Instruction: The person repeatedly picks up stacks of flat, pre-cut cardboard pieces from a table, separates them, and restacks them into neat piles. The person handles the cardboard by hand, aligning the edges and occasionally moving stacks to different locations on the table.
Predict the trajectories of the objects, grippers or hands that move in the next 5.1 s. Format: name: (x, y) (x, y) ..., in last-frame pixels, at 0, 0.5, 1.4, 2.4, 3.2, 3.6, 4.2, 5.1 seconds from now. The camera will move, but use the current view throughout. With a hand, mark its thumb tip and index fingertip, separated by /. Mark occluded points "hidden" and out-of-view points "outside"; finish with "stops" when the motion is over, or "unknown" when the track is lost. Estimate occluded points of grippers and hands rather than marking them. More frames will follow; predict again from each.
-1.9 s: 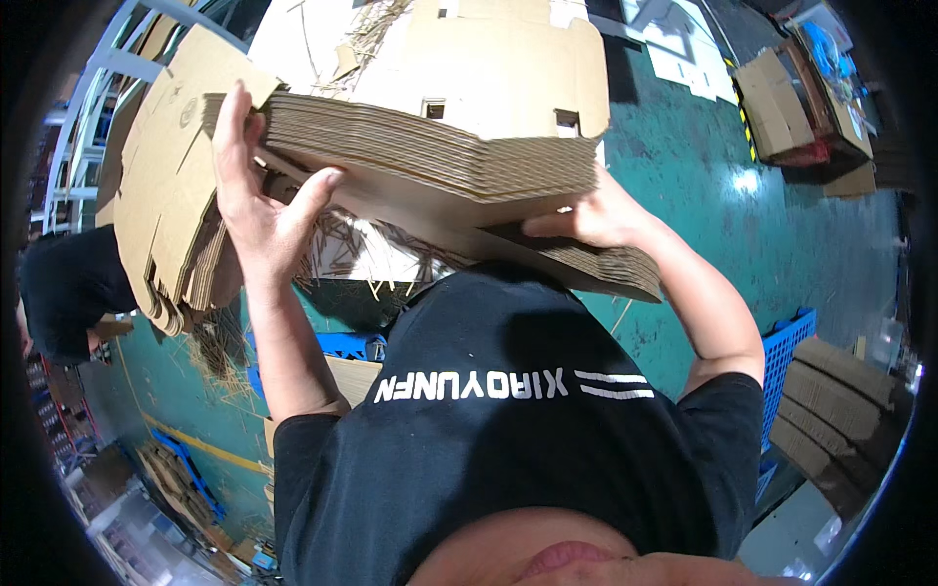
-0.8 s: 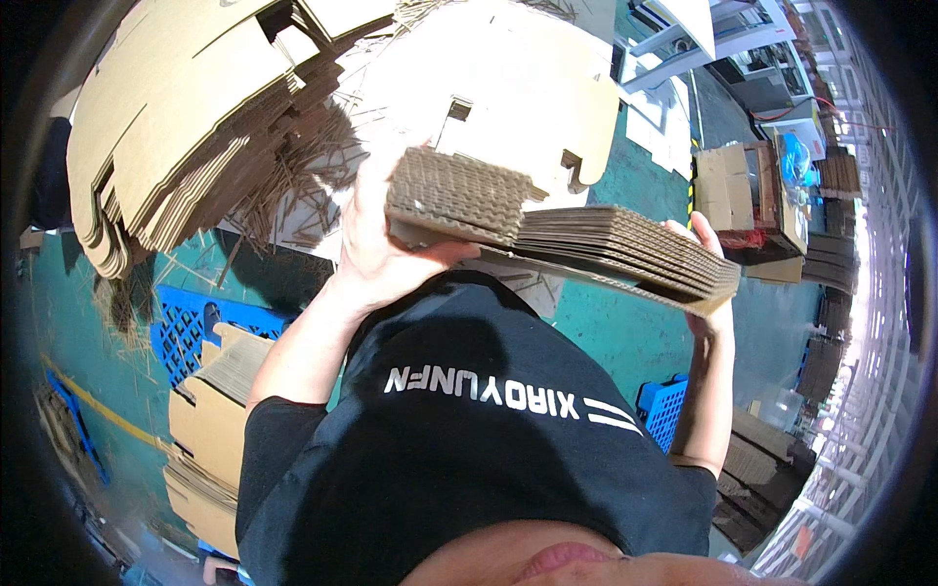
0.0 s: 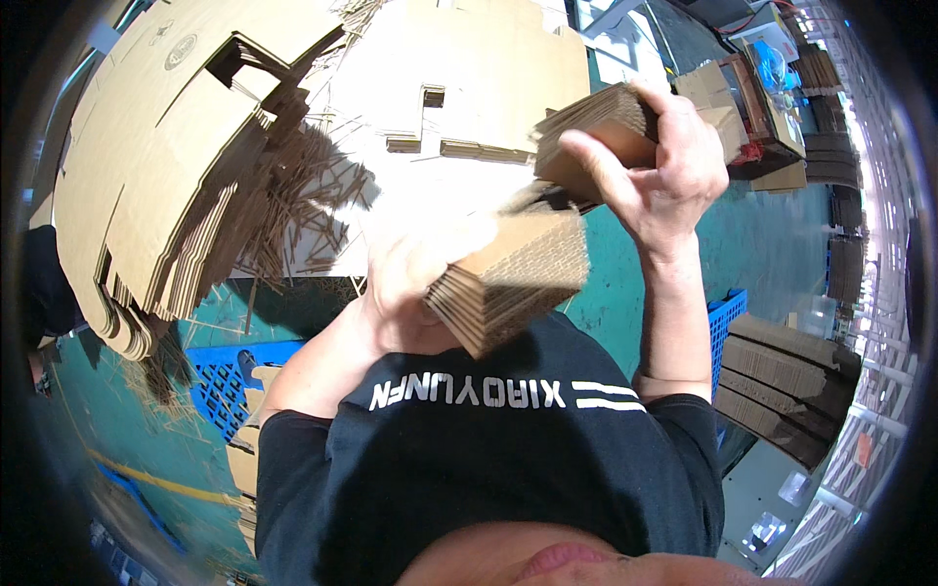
stack of die-cut brown cardboard blanks: (550, 205) (567, 237) (560, 236) (553, 228) (529, 158) (529, 147) (542, 145) outside
left hand: (504, 327)/(487, 239) (554, 189)/(560, 146) (548, 207)/(556, 186) (487, 151)/(486, 150) (516, 195)/(530, 147) (542, 186)/(543, 183) (490, 275)/(489, 251) (401, 123)/(330, 78)
right hand: (573, 137)/(631, 87) (600, 175)/(667, 138) (586, 181)/(656, 139) (582, 217)/(648, 169) (556, 97)/(615, 68) (556, 90)/(612, 60) (641, 121)/(652, 66) (812, 70)/(791, 49)

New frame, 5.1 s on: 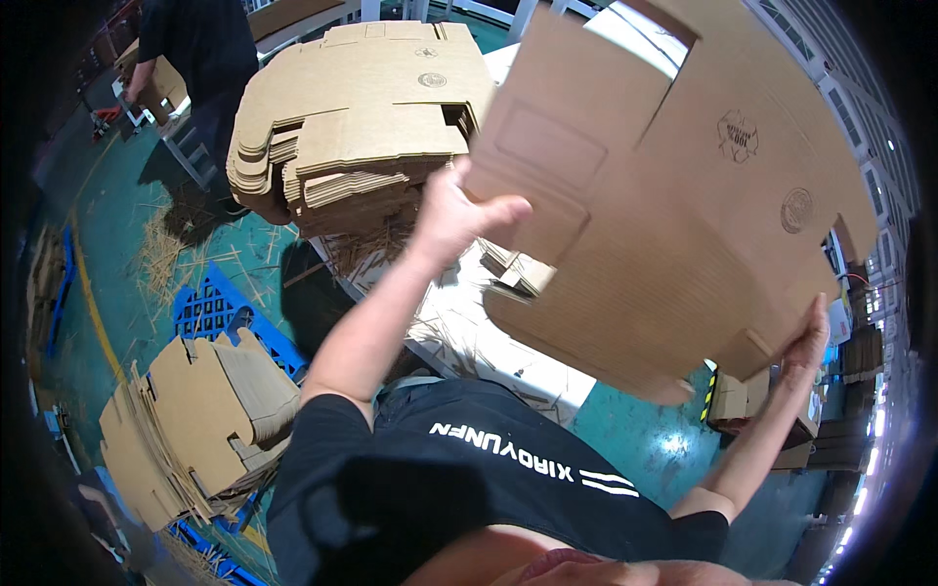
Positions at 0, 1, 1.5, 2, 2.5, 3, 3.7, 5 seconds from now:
stack of die-cut brown cardboard blanks: (674, 205) (419, 85) (366, 120) stops
stack of die-cut brown cardboard blanks: (578, 230) (578, 230) (593, 249) (590, 252) (590, 256) (620, 244) (559, 339) (541, 285)
left hand: (533, 201)/(510, 166) (420, 117)/(424, 83) (515, 234)/(503, 212) (517, 224)/(498, 220) (529, 208)/(508, 216) (520, 237)/(509, 218) (464, 264)/(444, 226) (509, 278)/(507, 228)
right hand: (819, 296)/(809, 282) (558, 319)/(560, 314) (624, 333)/(631, 337) (634, 316)/(633, 322) (636, 315)/(628, 321) (642, 350)/(651, 348) (634, 408)/(646, 395) (621, 338)/(603, 314)

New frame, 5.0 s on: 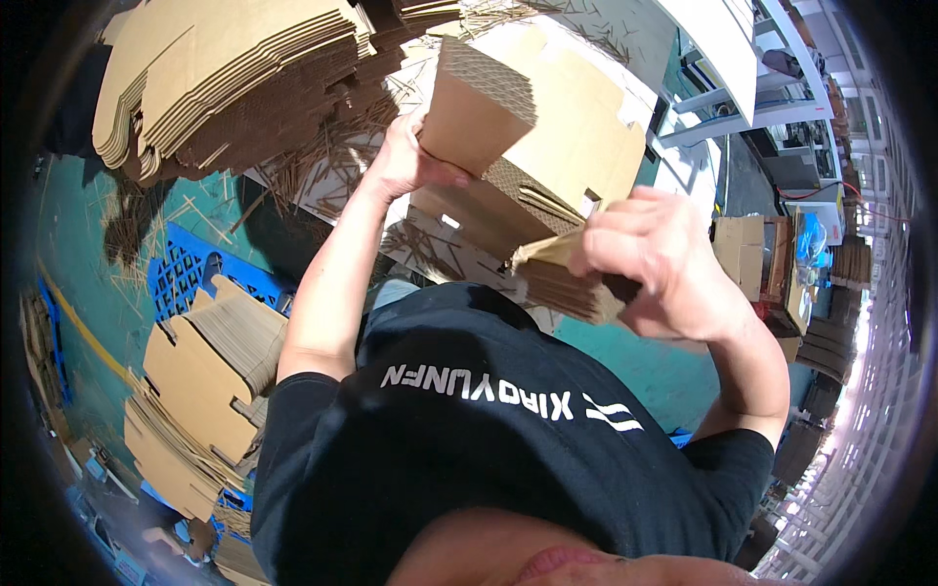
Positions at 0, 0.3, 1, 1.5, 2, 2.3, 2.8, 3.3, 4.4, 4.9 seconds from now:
stack of die-cut brown cardboard blanks: (513, 205) (539, 214) (542, 207) (537, 216) (544, 227) (561, 235) (558, 195) (580, 206) (630, 244) (611, 233)
left hand: (471, 179)/(462, 113) (494, 202)/(480, 167) (551, 230)/(564, 211) (492, 268)/(519, 234) (539, 216)/(550, 195) (559, 179)/(591, 126) (526, 230)/(532, 168) (463, 168)/(471, 117) (633, 349)/(643, 303) (635, 336)/(626, 304)
right hand: (627, 279)/(605, 252) (620, 240)/(625, 203) (642, 251)/(649, 213) (627, 253)/(635, 221) (618, 268)/(612, 240) (623, 266)/(609, 243) (666, 231)/(727, 183) (645, 278)/(675, 261) (627, 279)/(657, 263) (580, 292)/(584, 212)

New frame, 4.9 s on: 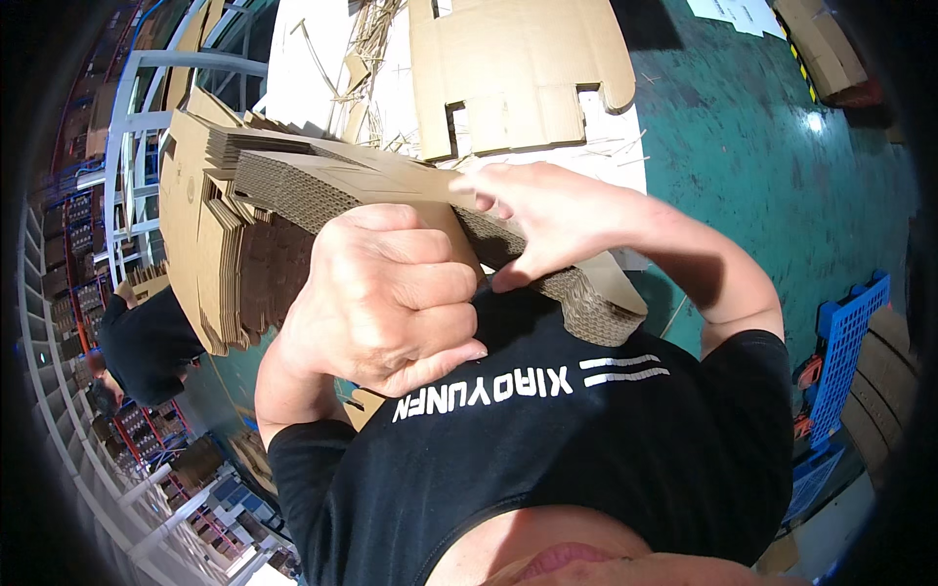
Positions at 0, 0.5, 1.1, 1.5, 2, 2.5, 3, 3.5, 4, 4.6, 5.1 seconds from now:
stack of die-cut brown cardboard blanks: (447, 220) (440, 207) (386, 268) (372, 243) (378, 261) (386, 265) (421, 255) (444, 212) (382, 202) (526, 118) (525, 114)
left hand: (480, 347)/(428, 327) (478, 345)/(410, 311) (353, 287)/(375, 262) (388, 238)/(399, 217) (522, 324)/(521, 289) (522, 339)/(520, 329) (491, 277)/(427, 193) (473, 185)/(394, 133) (509, 161)/(421, 98) (493, 223)/(480, 173) (478, 186)/(478, 173)
right hand: (511, 272)/(467, 186) (494, 226)/(477, 201) (429, 320)/(341, 79) (455, 271)/(396, 227) (438, 269)/(401, 197) (443, 272)/(403, 185) (525, 168)/(485, 138) (507, 231)/(504, 212) (667, 223)/(633, 160) (642, 129)/(641, 129) (678, 110)/(658, 112)

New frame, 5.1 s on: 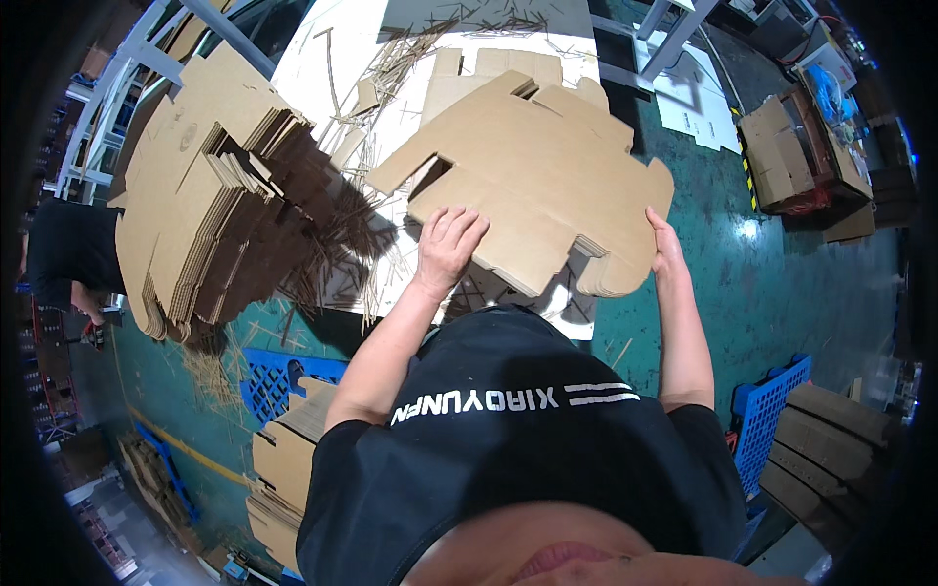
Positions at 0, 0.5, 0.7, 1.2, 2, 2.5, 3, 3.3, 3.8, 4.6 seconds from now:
stack of die-cut brown cardboard blanks: (525, 183) (500, 243) (498, 215) (524, 206) (530, 234) (543, 241) (527, 246) (524, 248) (511, 245) (506, 251)
left hand: (475, 234)/(482, 222) (514, 262)/(555, 202) (494, 228)/(541, 166) (508, 200)/(522, 119) (564, 189)/(559, 136) (556, 212)/(549, 154) (562, 218)/(559, 159) (566, 223)/(558, 163) (576, 233)/(563, 166) (550, 255)/(533, 179)
right hand: (646, 206)/(627, 205) (666, 265)/(644, 285) (671, 263)/(649, 279) (638, 261)/(653, 226) (571, 278)/(555, 249) (566, 230)/(555, 237) (546, 300)/(532, 265) (552, 301)/(554, 272) (558, 277)/(560, 273) (525, 241)/(506, 231)

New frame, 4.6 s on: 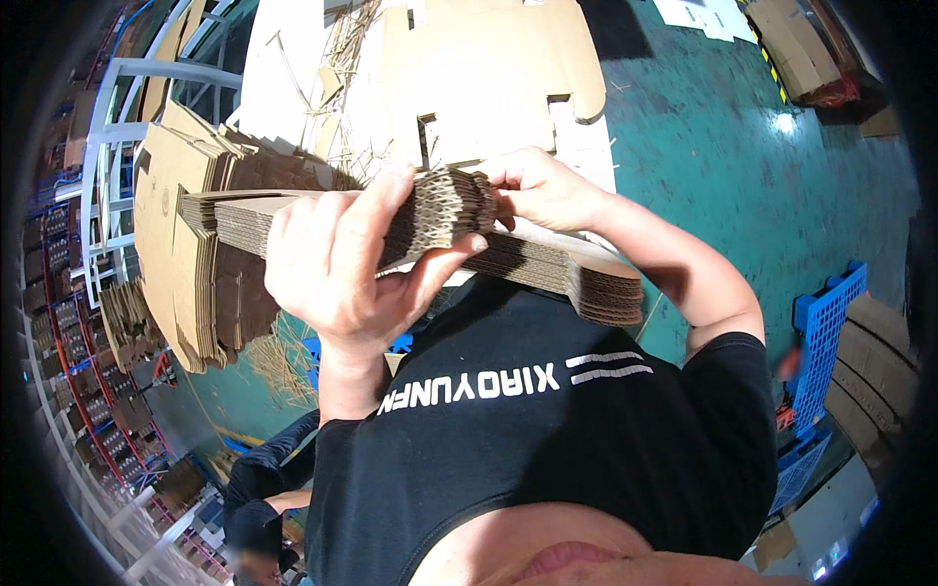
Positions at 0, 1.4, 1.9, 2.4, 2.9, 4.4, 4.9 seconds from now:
stack of die-cut brown cardboard blanks: (440, 234) (350, 250) (386, 256) (478, 207) (476, 244) (458, 269) (457, 266)
left hand: (472, 238)/(400, 169) (321, 276)/(228, 251) (392, 301)/(336, 264) (381, 198)/(431, 162) (445, 187)/(454, 191) (451, 199)/(474, 203) (456, 217)/(467, 177)
right hand: (481, 205)/(459, 200) (411, 212)/(311, 180) (365, 200)/(377, 128) (364, 214)/(389, 164) (398, 240)/(424, 199) (401, 240)/(414, 194) (408, 227)/(403, 182)

